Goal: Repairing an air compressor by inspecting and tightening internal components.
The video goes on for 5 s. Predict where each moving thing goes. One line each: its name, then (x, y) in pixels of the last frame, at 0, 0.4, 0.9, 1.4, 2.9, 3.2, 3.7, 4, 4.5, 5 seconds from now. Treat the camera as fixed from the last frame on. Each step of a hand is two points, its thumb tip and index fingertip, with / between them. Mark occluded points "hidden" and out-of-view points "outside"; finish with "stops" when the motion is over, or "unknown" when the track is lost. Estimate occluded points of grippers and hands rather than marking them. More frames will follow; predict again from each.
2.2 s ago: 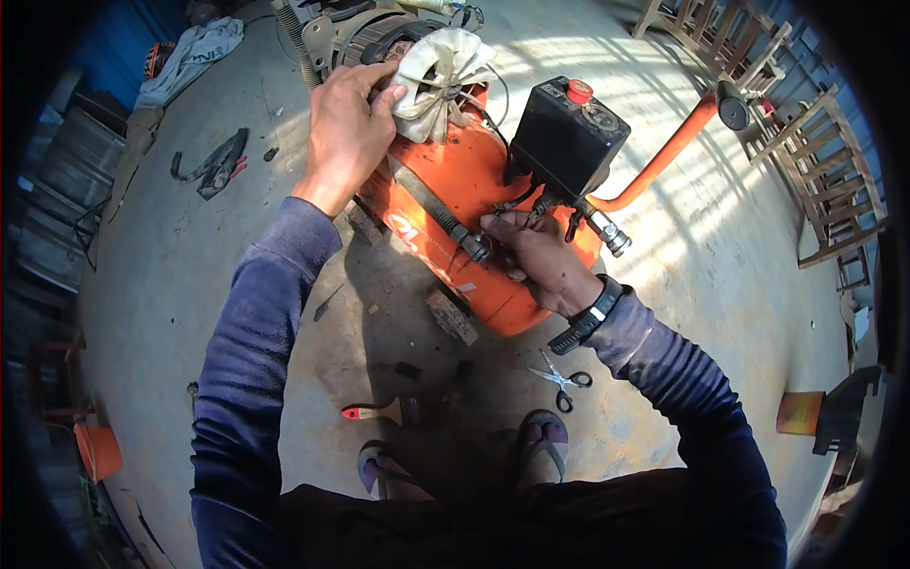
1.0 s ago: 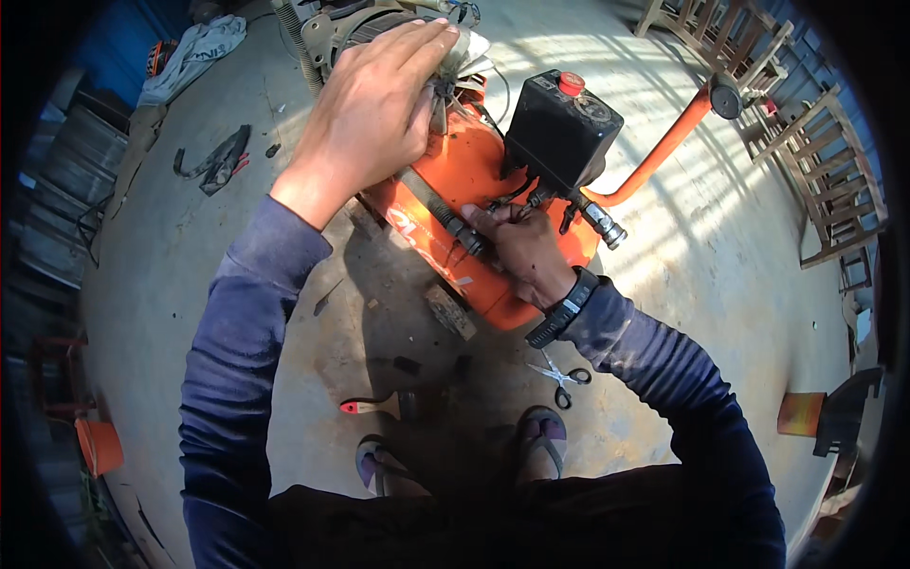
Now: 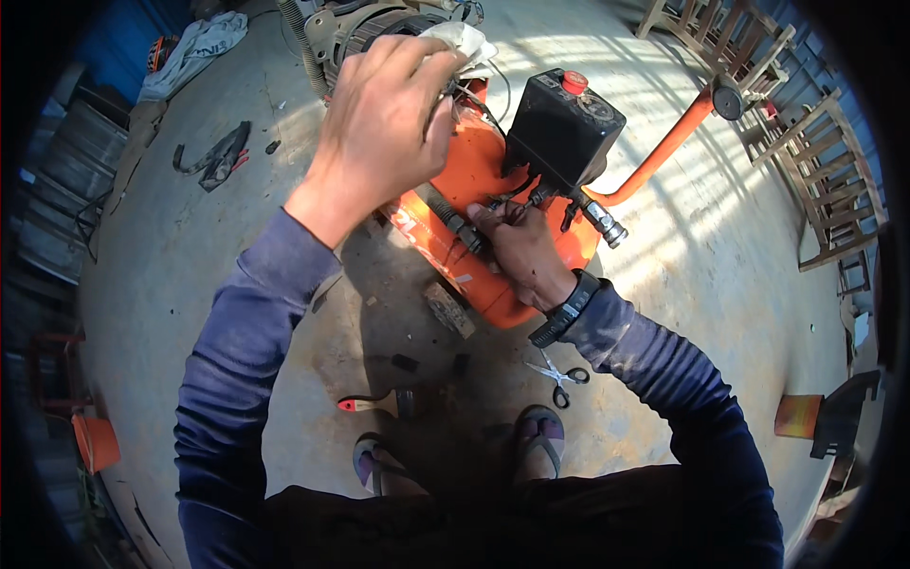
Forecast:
white plastic motor fan: (455, 57) (444, 76) (438, 76) (446, 70) (446, 82) (448, 81) (445, 78) (449, 82) (448, 77) (436, 134)
left hand: (446, 119)/(458, 74) (441, 231)/(430, 211) (393, 71)/(390, 61) (402, 66)/(403, 51) (372, 113)/(358, 95) (374, 120)/(364, 95) (375, 122)/(363, 92) (375, 125)/(364, 91) (371, 123)/(369, 93) (383, 136)/(375, 106)
right hand: (472, 207)/(480, 230) (477, 220)/(479, 241) (433, 189)/(456, 145) (440, 82)/(437, 79) (448, 91)/(452, 99) (427, 90)/(450, 103) (430, 90)/(458, 78) (453, 97)/(460, 77) (447, 97)/(457, 77) (478, 295)/(471, 303)

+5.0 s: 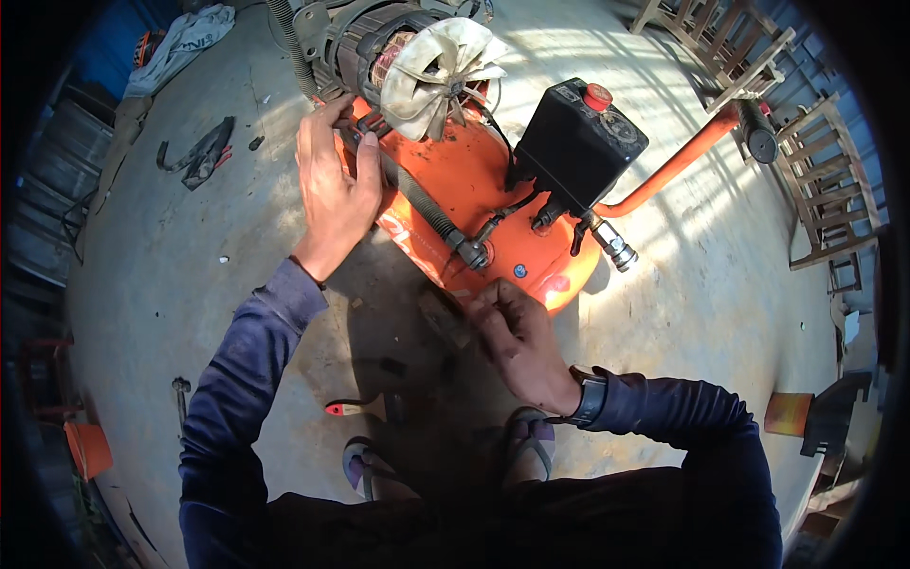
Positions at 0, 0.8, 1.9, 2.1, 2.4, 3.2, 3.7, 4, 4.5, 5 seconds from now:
flat metal wrench: (439, 400) (439, 400) (439, 400) (433, 402) (443, 380) (503, 247) (490, 245) (471, 191) (504, 248) (481, 235)
left hand: (367, 134)/(359, 103) (467, 222)/(473, 199) (488, 230)/(477, 218) (481, 231)/(473, 215) (480, 228)/(476, 210) (469, 239)/(487, 220) (458, 230)/(473, 209) (456, 217)/(470, 190) (474, 220)/(483, 212) (466, 217)/(467, 208)
right hand: (469, 304)/(461, 312) (490, 223)/(487, 252) (448, 427)/(458, 421) (439, 427)/(447, 427) (462, 421)/(466, 416) (521, 272)/(531, 267) (522, 263)/(527, 251) (497, 215)/(506, 209) (531, 273)/(543, 262) (512, 252)/(515, 240)

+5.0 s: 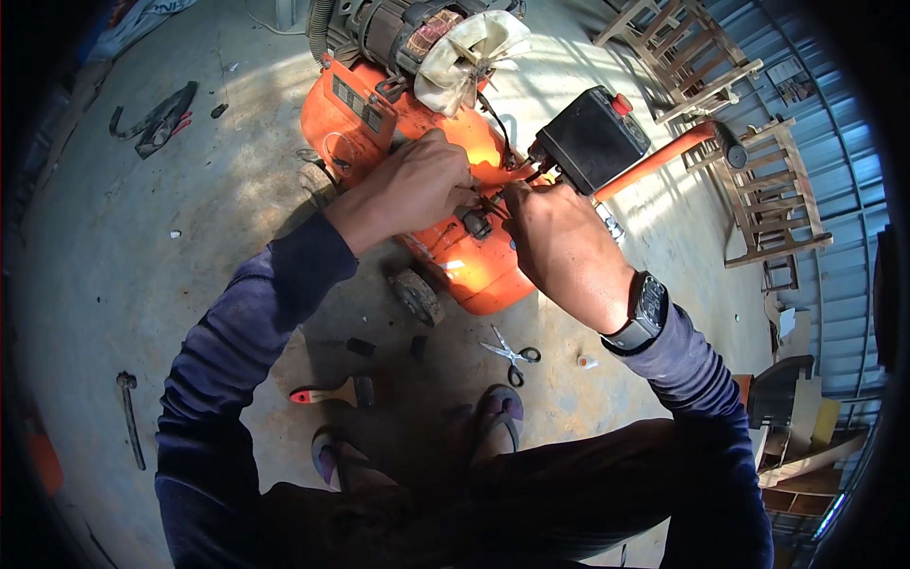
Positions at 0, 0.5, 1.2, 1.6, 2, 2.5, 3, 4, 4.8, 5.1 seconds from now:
flat metal wrench: (496, 209) (489, 201) (504, 219) (490, 203) (449, 164) (519, 221) (508, 225) (493, 176) (512, 229) (511, 227)
left hand: (465, 195)/(464, 186) (462, 187)/(465, 181) (457, 191)/(475, 191) (447, 190)/(462, 192) (450, 182)/(455, 164) (477, 194)/(489, 192) (469, 193)/(487, 193) (464, 187)/(471, 176) (470, 200)/(481, 196) (476, 201)/(478, 199)
right hand: (519, 227)/(523, 216) (513, 223)/(511, 209) (530, 258)/(529, 234) (518, 235)/(513, 217) (462, 152)/(455, 139) (535, 258)/(543, 252) (536, 264)/(536, 248) (533, 198)/(532, 192) (537, 265)/(539, 255) (536, 263)/(536, 245)

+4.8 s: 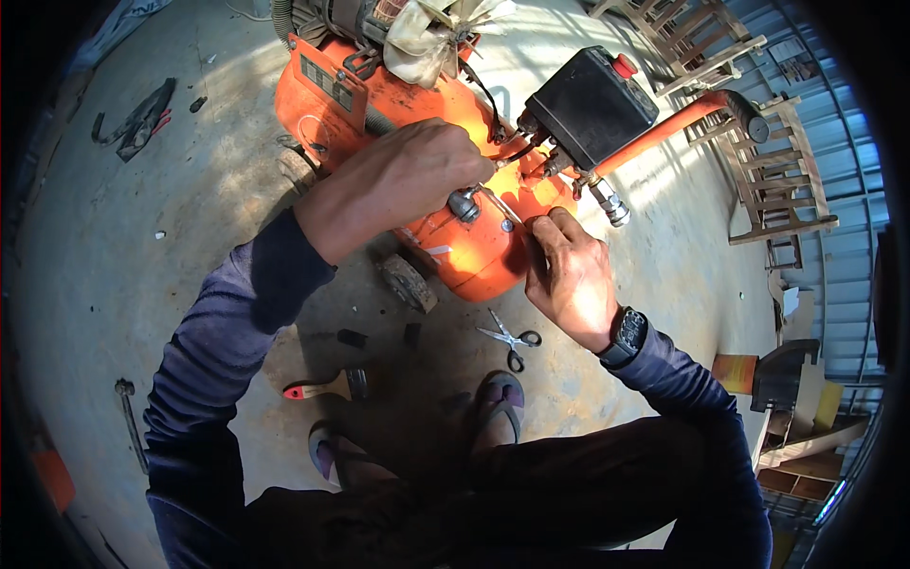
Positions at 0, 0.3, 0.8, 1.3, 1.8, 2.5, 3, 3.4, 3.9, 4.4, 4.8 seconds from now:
flat metal wrench: (505, 209) (504, 206) (501, 203) (498, 191) (498, 194) (459, 143) (415, 129) (423, 146) (470, 117) (502, 201) (503, 197)
left hand: (456, 179)/(468, 174) (462, 180)/(465, 177) (443, 175)/(475, 170) (435, 170)/(453, 167) (447, 171)/(450, 170) (455, 169)/(444, 146) (441, 162)/(434, 145) (444, 161)/(442, 153) (446, 132)/(448, 127) (461, 170)/(471, 167) (448, 167)/(461, 161)
right hand: (534, 248)/(535, 237) (532, 246)/(532, 226) (531, 242)/(527, 220) (540, 233)/(535, 213) (545, 229)/(542, 220) (469, 143)/(485, 143) (411, 123)/(436, 109) (427, 117)/(450, 117) (489, 109)/(504, 115) (540, 240)/(542, 234) (537, 240)/(542, 227)

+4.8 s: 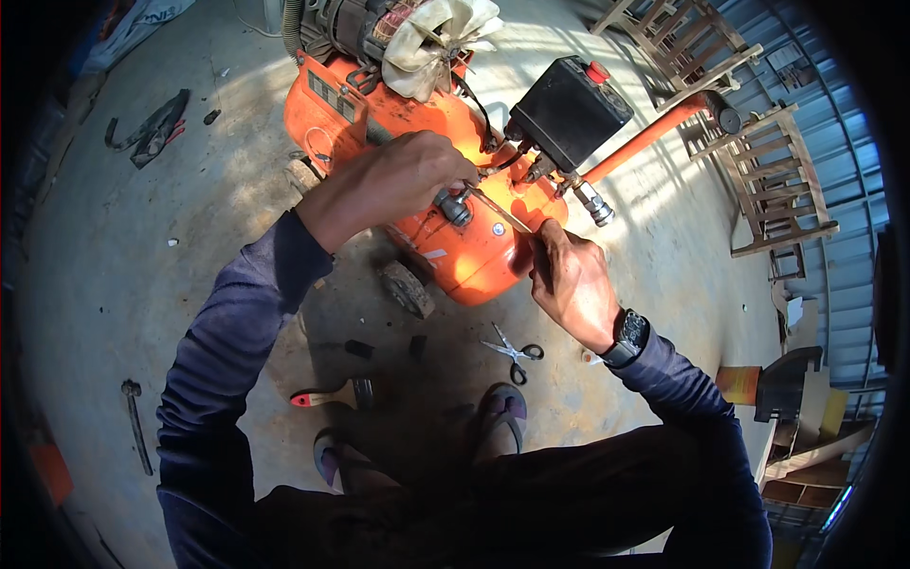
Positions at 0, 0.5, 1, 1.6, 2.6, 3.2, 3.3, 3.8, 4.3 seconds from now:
flat metal wrench: (502, 212) (490, 214) (495, 214) (482, 196) (443, 123) (485, 199) (485, 199) (473, 194) (475, 197)
left hand: (451, 184)/(463, 178) (443, 185)/(454, 184) (436, 186)/(444, 183) (461, 208)/(472, 175) (429, 150)/(440, 137) (422, 165)/(455, 161) stops
right hand: (534, 252)/(539, 240) (526, 254)/(531, 242) (525, 246)/(534, 239) (512, 223)/(522, 220) (466, 151)/(485, 143) (519, 235)/(523, 225) (518, 238)/(520, 226) (514, 246)/(510, 221) (516, 235)/(519, 225)

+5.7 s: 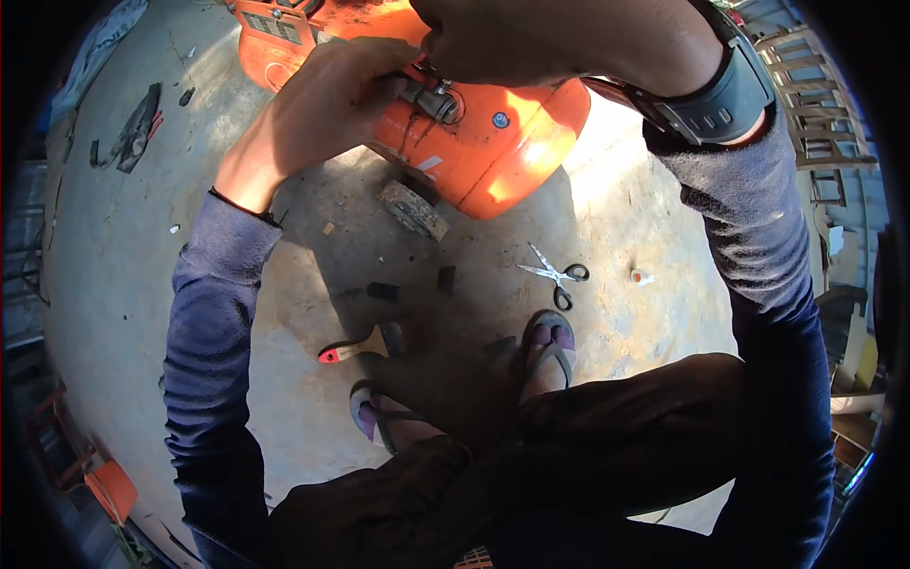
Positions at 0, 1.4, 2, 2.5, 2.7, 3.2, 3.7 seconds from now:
flat metal wrench: (425, 65) (475, 86) (472, 81) (421, 62) (457, 59) (489, 91) (475, 77)
left hand: (395, 89)/(405, 69) (409, 63)/(418, 47) (398, 61)/(404, 52) (404, 71)/(407, 68) (404, 61)/(414, 53) (409, 65)/(433, 52) (409, 70)/(417, 63)
right hand: (474, 53)/(512, 53) (523, 133)/(525, 115) (517, 107)/(535, 106) (454, 21)/(477, 21) (467, 46)/(494, 36) (533, 123)/(547, 122) (544, 107)/(525, 79)

